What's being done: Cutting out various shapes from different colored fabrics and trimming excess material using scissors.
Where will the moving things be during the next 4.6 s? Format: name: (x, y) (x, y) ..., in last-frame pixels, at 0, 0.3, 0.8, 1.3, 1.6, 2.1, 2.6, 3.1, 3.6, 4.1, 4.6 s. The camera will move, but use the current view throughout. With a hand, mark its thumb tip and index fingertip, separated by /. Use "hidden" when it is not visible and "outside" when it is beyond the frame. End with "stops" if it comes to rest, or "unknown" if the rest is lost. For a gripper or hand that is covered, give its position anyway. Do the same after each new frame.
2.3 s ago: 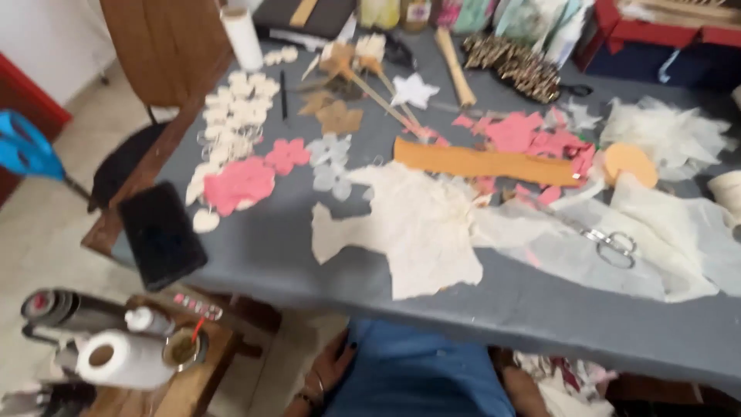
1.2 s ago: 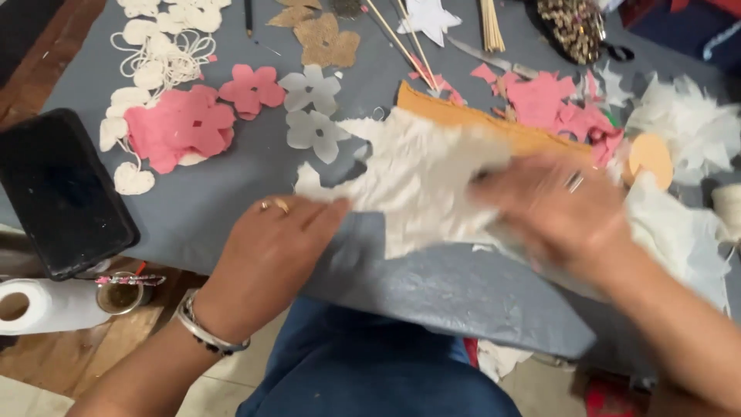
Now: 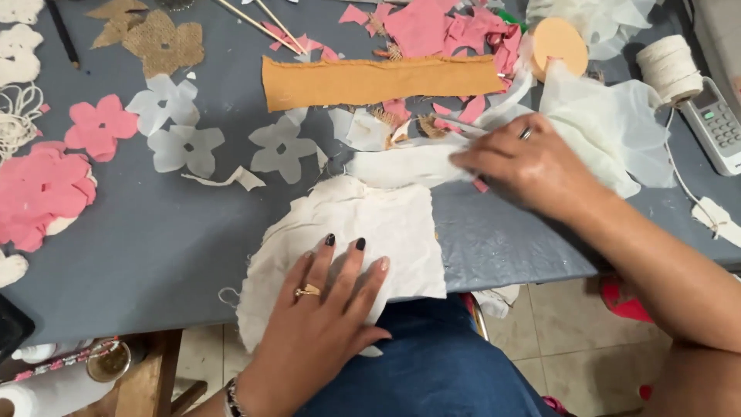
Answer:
white cotton fabric piece: (353, 243) (386, 231) (381, 243) (383, 248) (392, 240) (379, 237) (379, 237) (383, 248) (381, 253) (386, 233) (386, 233)
large sheer white fabric: (573, 137) (553, 143) (565, 143) stops
left hand: (393, 337)/(385, 265) (441, 323)/(415, 240) (391, 331)/(365, 248) (389, 340)/(347, 266) (397, 324)/(366, 250) (314, 284)/(296, 244) (236, 151)/(242, 158) (139, 129)/(179, 115) outside (103, 304)/(22, 258) (189, 208)/(201, 185)
right hand: (470, 171)/(457, 157) (531, 131)/(513, 125) (393, 285)/(354, 208) (349, 165)/(338, 154) (330, 161)/(326, 158) (356, 87)/(350, 87) (356, 22)/(337, 22) (349, 203)/(351, 192) (354, 215)/(352, 202) (422, 319)/(438, 305) (388, 165)/(394, 157)

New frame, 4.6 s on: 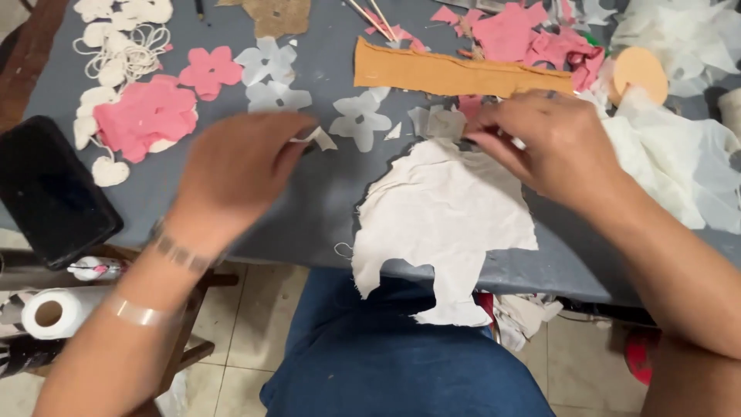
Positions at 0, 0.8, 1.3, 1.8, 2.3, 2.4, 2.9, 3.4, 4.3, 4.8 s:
white cotton fabric piece: (446, 214) (446, 214) (446, 214) (448, 211) (450, 211) (449, 210) (468, 220) (458, 213) (461, 233) (455, 233)
translucent white fabric flower: (278, 100) (285, 104) (372, 152) (403, 178) (366, 147) (333, 130) (324, 132) stops
left hand: (292, 140)/(305, 124) (268, 89)/(273, 82) (367, 137)/(392, 109) (404, 186)/(428, 152) (353, 135)/(360, 98) (330, 119)/(330, 81) (430, 195)/(426, 180) (426, 187)/(423, 160) (398, 205)/(410, 187) (468, 247)/(484, 211)
right hand: (472, 139)/(479, 133) (466, 145)/(469, 139) (480, 114)/(473, 108) (461, 135)/(453, 127) (461, 134)/(454, 127) (465, 136)/(450, 123) (451, 164)/(457, 153) (461, 138)/(457, 137) (441, 160)/(451, 163) (425, 151)/(461, 152)

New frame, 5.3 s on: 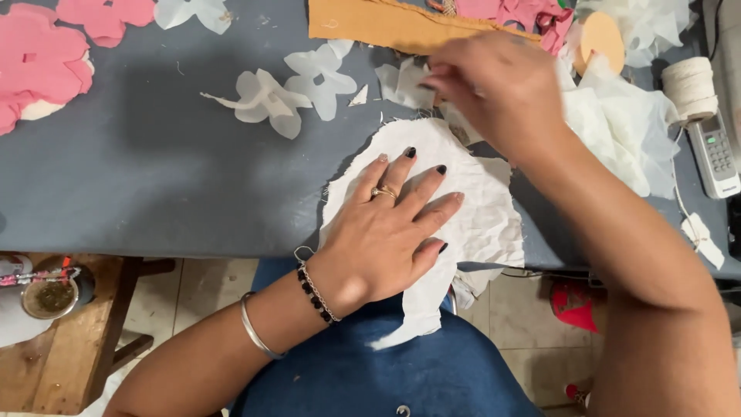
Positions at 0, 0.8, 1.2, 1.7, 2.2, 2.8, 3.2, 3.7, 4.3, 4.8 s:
white cotton fabric piece: (428, 203) (426, 197) (429, 202) (423, 199) (421, 197) (410, 204) (404, 199) (435, 203) (404, 198) (423, 222)
left hand: (442, 244)/(459, 196) (469, 228)/(454, 188) (474, 219)/(466, 176) (472, 226)/(483, 178) (470, 228)/(469, 174) (405, 238)/(378, 158) (388, 253)/(347, 162) (408, 249)/(403, 193) (379, 243)/(352, 160) (262, 105)/(266, 102)
right hand: (419, 93)/(436, 77) (482, 151)/(468, 123) (462, 150)/(480, 155) (475, 117)/(489, 127) (438, 177)/(432, 147) (396, 229)/(388, 137) (439, 239)/(447, 137) (408, 241)/(384, 188) (418, 216)/(419, 125) (409, 176)/(400, 133)

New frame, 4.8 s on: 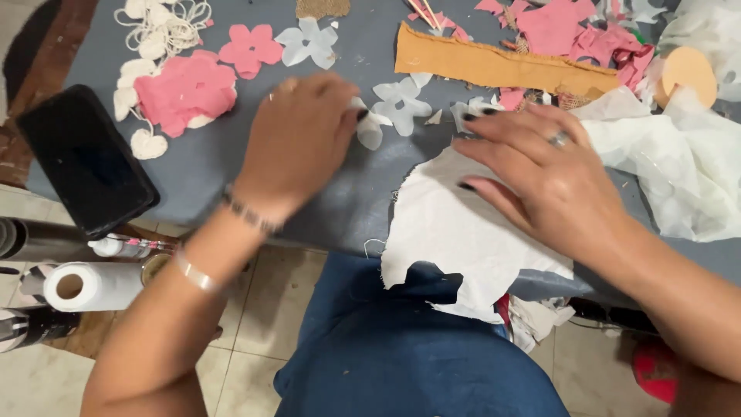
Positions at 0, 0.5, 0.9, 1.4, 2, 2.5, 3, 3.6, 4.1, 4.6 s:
white cotton fabric piece: (463, 226) (463, 226) (463, 226) (463, 226) (485, 226) stops
translucent white fabric flower: (364, 125) (381, 115) (453, 177) (422, 209) (426, 200) (436, 212) (434, 211) (429, 203) (433, 192) (431, 194)
left hand: (351, 119)/(353, 118) (383, 105)/(387, 103) (440, 183)/(455, 130) (390, 229)/(395, 180) (392, 208)/(398, 178) (431, 228)/(437, 209) (409, 228)/(409, 229) (401, 212)/(396, 185) (433, 211)/(413, 189) (417, 209)/(411, 168)
right hand: (467, 180)/(462, 142) (483, 135)/(480, 108) (471, 182)/(465, 121) (441, 213)/(429, 167) (447, 204)/(431, 166) (454, 211)/(446, 173) (453, 209)/(438, 170) stops

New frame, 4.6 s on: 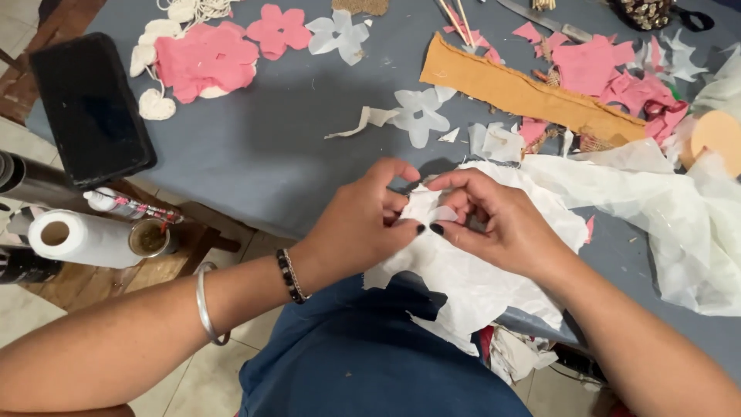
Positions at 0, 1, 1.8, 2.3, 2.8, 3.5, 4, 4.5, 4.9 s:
white cotton fabric piece: (475, 257) (484, 262) (497, 256) (459, 223) (465, 226) (440, 223) (453, 227) (451, 227) (454, 221)
metal scissors: hidden hidden hidden hidden hidden hidden hidden (645, 157) (679, 176)
translucent white fabric flower: (426, 213) (446, 206) hidden hidden hidden hidden hidden hidden hidden
left hand: (409, 225)/(410, 182) (417, 234)/(439, 234) (414, 240)/(444, 229) (375, 241)/(397, 221) (379, 241)/(400, 221) (374, 242)/(395, 228) (380, 247)/(395, 222) (381, 245)/(394, 220) (384, 242)/(397, 217)
right hand: (440, 229)/(433, 188) (442, 216)/(450, 161) outside (715, 14)/(700, 11) outside outside (671, 198)/(705, 141) (676, 219)/(664, 195) (685, 235)/(679, 216)

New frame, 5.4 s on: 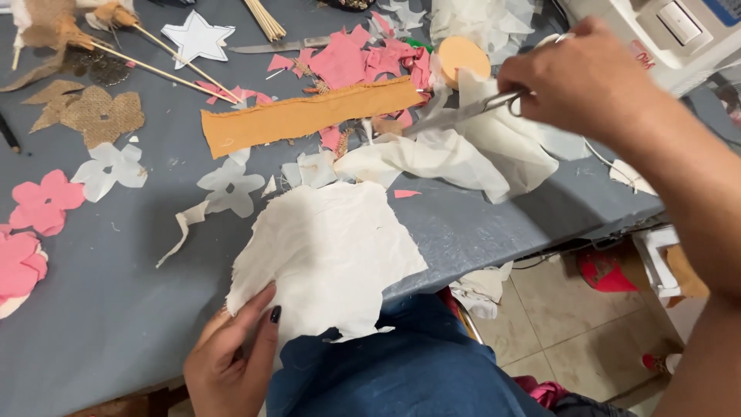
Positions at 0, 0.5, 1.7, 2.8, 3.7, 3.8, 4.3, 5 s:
white cotton fabric piece: (326, 257) (360, 267) (370, 263) (350, 281) (350, 277) (347, 272) (343, 282) (372, 216)
metal scissors: (480, 108) (571, 88) (411, 336) (397, 333) (397, 314) (395, 310) (413, 281) (448, 207)
left hand: (271, 318)/(267, 291) (301, 315)/(306, 279) (358, 313)/(333, 287) (329, 342)/(311, 305) (317, 333)/(312, 287) (317, 333)/(313, 288) (317, 324)/(322, 271) (351, 208)/(366, 163)
right hand: (519, 97)/(510, 90) (563, 86)/(558, 104) (432, 385)/(418, 373) (421, 379)/(429, 375) (424, 356)/(440, 351) (426, 352)/(445, 351) (442, 325)/(466, 314) (472, 248)/(484, 251)

